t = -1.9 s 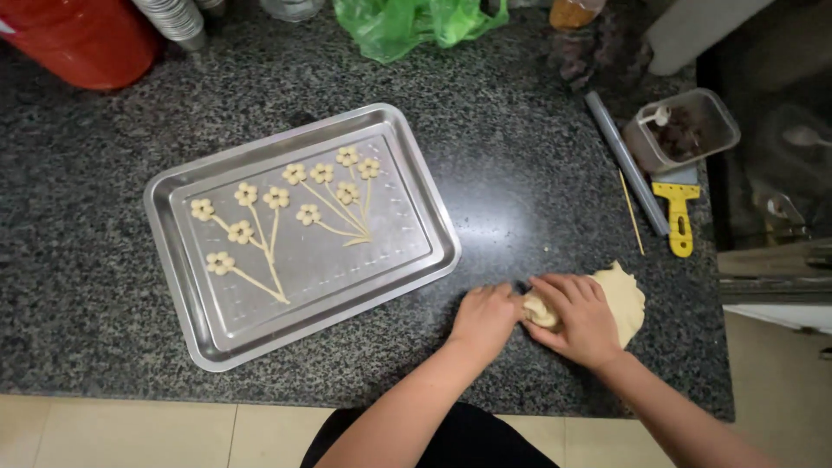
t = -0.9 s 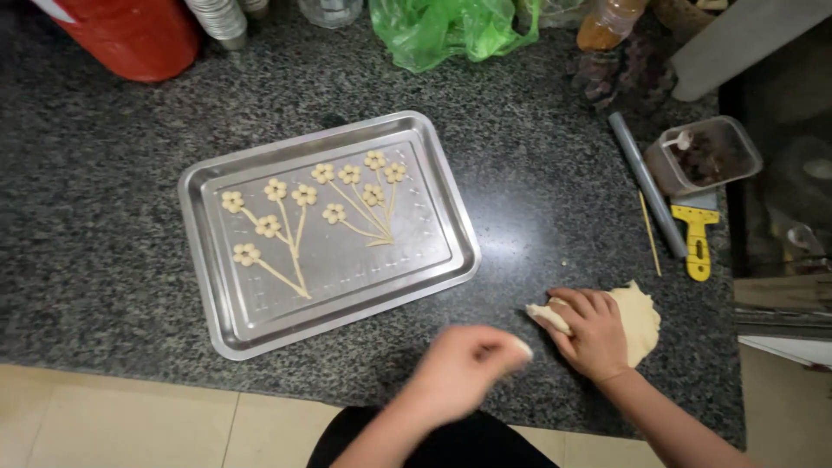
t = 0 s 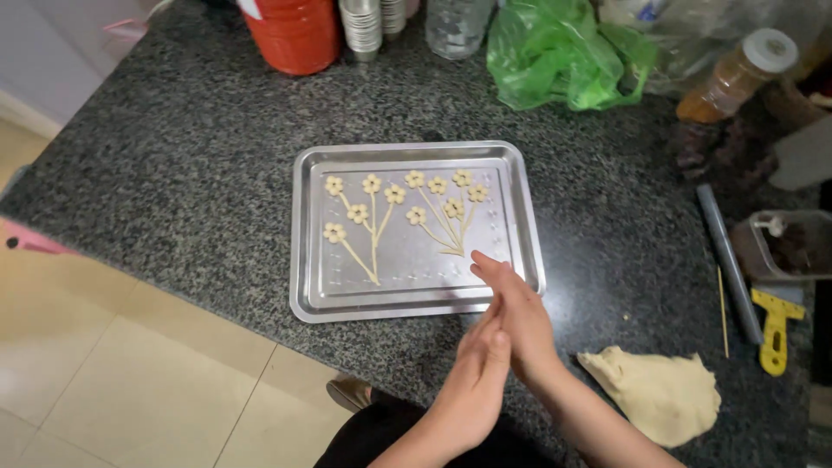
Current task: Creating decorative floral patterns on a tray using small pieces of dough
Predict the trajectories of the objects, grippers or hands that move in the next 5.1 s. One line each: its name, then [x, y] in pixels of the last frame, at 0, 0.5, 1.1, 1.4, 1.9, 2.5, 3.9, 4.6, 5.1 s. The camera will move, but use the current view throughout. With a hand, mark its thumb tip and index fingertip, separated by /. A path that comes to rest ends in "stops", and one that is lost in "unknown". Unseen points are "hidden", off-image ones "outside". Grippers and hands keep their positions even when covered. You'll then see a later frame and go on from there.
small dough piece: hidden hidden hidden hidden hidden [486, 288] [465, 280] [479, 250] [464, 240]
left hand: [505, 331]/[514, 281] [468, 253]/[471, 247] [480, 229]/[501, 210] [429, 207]/[475, 179] [408, 238]/[414, 230] [456, 258]/[459, 244] [455, 269]/[453, 266] [460, 282]/[460, 271] [467, 271]/[460, 248]
right hand: [500, 262]/[472, 254] [467, 293]/[446, 261] [528, 211]/[502, 198] [487, 259]/[463, 241] [481, 232]/[461, 220] [518, 215]/[500, 211] [474, 282]/[466, 260] [486, 250]/[481, 235] [473, 234]/[465, 228]

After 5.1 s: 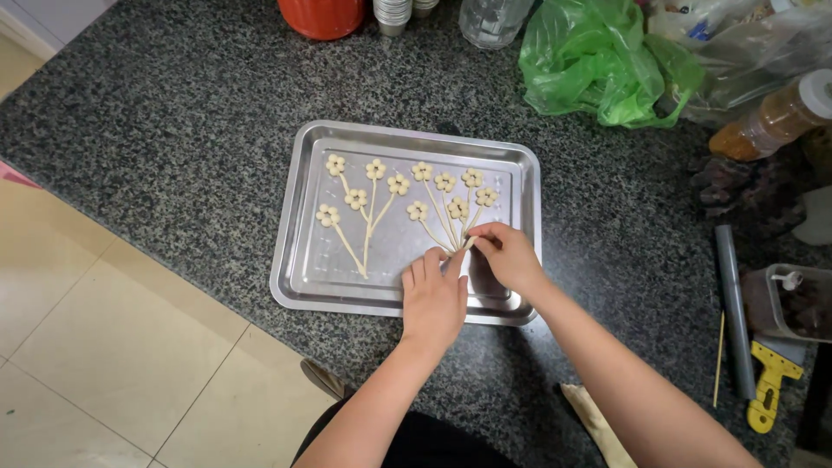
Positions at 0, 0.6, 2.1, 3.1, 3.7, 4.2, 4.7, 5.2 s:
left hand: [463, 280]/[460, 254] [472, 274]/[464, 248] [471, 280]/[462, 254] [480, 269]/[474, 240] [439, 287]/[433, 253] [389, 319]/[391, 304] [436, 348]/[439, 326] [564, 416]/[571, 393]
right hand: [475, 241]/[468, 233] [472, 237]/[473, 231] [487, 230]/[486, 225] [493, 249]/[485, 236] [544, 266]/[539, 257] [562, 286]/[548, 282] [625, 323]/[615, 317] [621, 394]/[616, 383]

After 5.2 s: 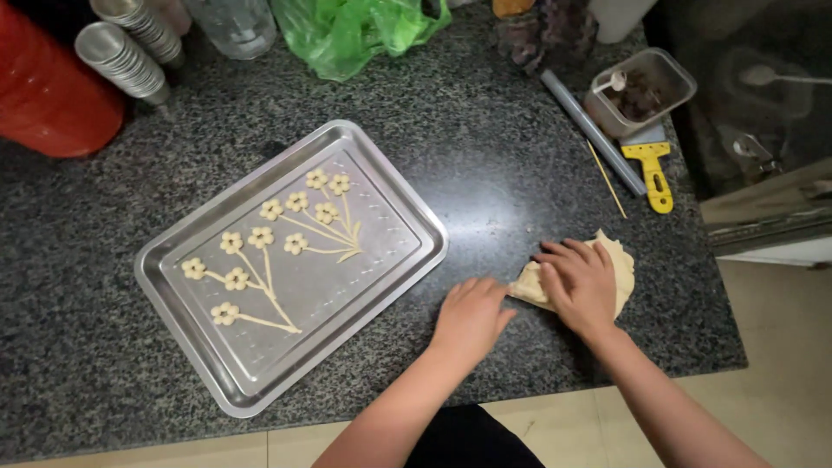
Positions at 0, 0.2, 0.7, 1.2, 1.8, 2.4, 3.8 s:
small dough piece: hidden hidden hidden [517, 307] [364, 350] hidden [378, 298]
left hand: [512, 316]/[507, 293] [525, 311]/[518, 281] [529, 296]/[510, 299] [516, 324]/[508, 335] [359, 356]/[364, 333] [225, 364]/[241, 311] [279, 304]/[316, 255]
right hand: [543, 266]/[537, 259] [545, 266]/[533, 261] [514, 316]/[514, 282] [522, 302]/[515, 290] [483, 258]/[472, 232] [262, 378]/[257, 322] [372, 209]/[329, 212]

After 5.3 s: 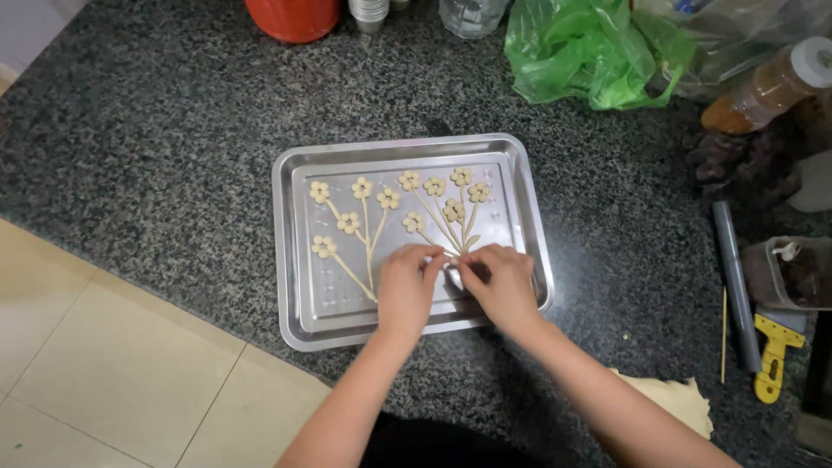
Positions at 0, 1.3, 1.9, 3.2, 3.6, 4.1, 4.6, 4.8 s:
small dough piece: [446, 259] [437, 243] stops
small dough piece: hidden hidden hidden [620, 443] [473, 375] [464, 368] hidden hidden
left hand: [446, 258]/[443, 252] [427, 244]/[431, 240] [477, 375]/[485, 368] [619, 451]/[590, 455] [467, 375]/[478, 371] [458, 370]/[456, 366] [425, 322]/[428, 267] [557, 432]/[537, 329]
right hand: [457, 267]/[461, 265] [452, 255]/[450, 249] [653, 372]/[647, 359] [680, 385]/[669, 379] [672, 379]/[669, 363] [471, 376]/[464, 366] [460, 383]/[446, 323] [607, 285]/[573, 238]

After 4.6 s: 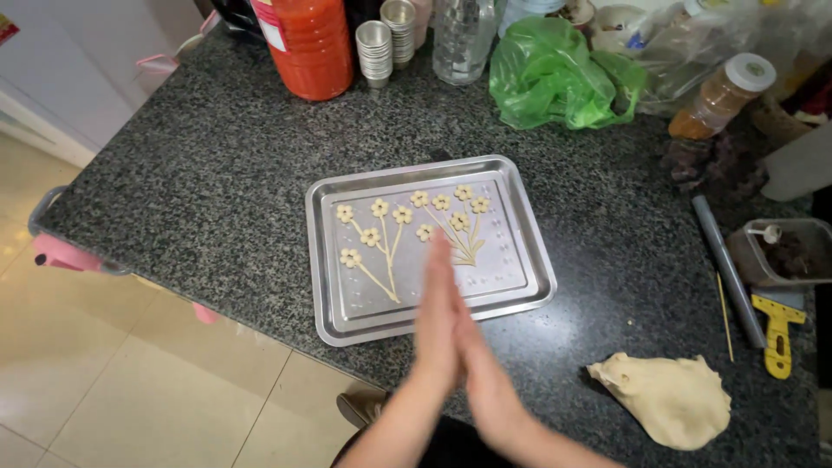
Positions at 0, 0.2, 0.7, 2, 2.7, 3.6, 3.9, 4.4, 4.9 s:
small dough piece: hidden hidden hidden hidden [466, 282] [446, 227] stops
left hand: [434, 267]/[434, 237] [536, 315]/[523, 268] [516, 306]/[507, 273] [484, 284]/[517, 276] [457, 274]/[462, 269] [431, 299]/[431, 283] stops
right hand: [467, 324]/[453, 282] [574, 228]/[551, 209] [555, 225]/[546, 224] [533, 240]/[550, 230] [476, 274]/[478, 301] [444, 224]/[446, 225] [449, 226]/[447, 227] [451, 226]/[446, 223] [459, 229]/[448, 226]

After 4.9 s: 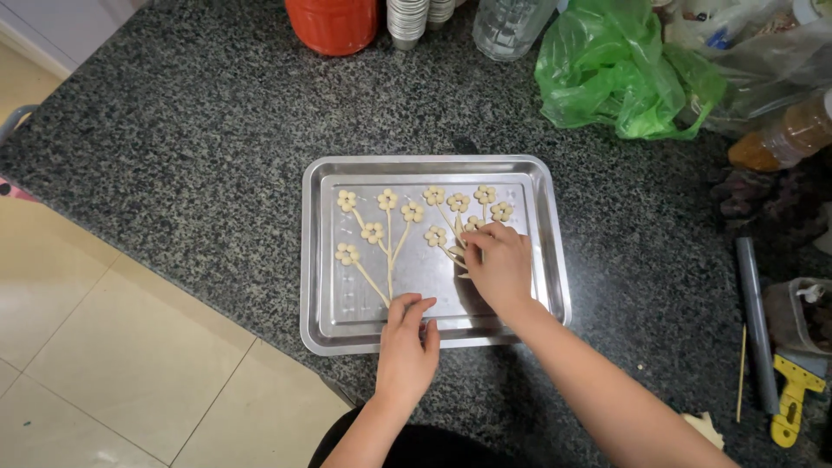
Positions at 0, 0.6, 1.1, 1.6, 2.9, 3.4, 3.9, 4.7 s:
left hand: [433, 323]/[435, 302] [454, 351]/[456, 331] [453, 354]/[461, 331] [449, 355]/[463, 335] [571, 423]/[572, 405] [618, 448]/[607, 442] outside outside/[577, 465]
right hand: [473, 245]/[460, 239] [627, 366]/[620, 357] [645, 413]/[636, 402] [644, 412]/[635, 405] [637, 406]/[637, 415] [646, 412]/[643, 417] [646, 411]/[642, 416] outside

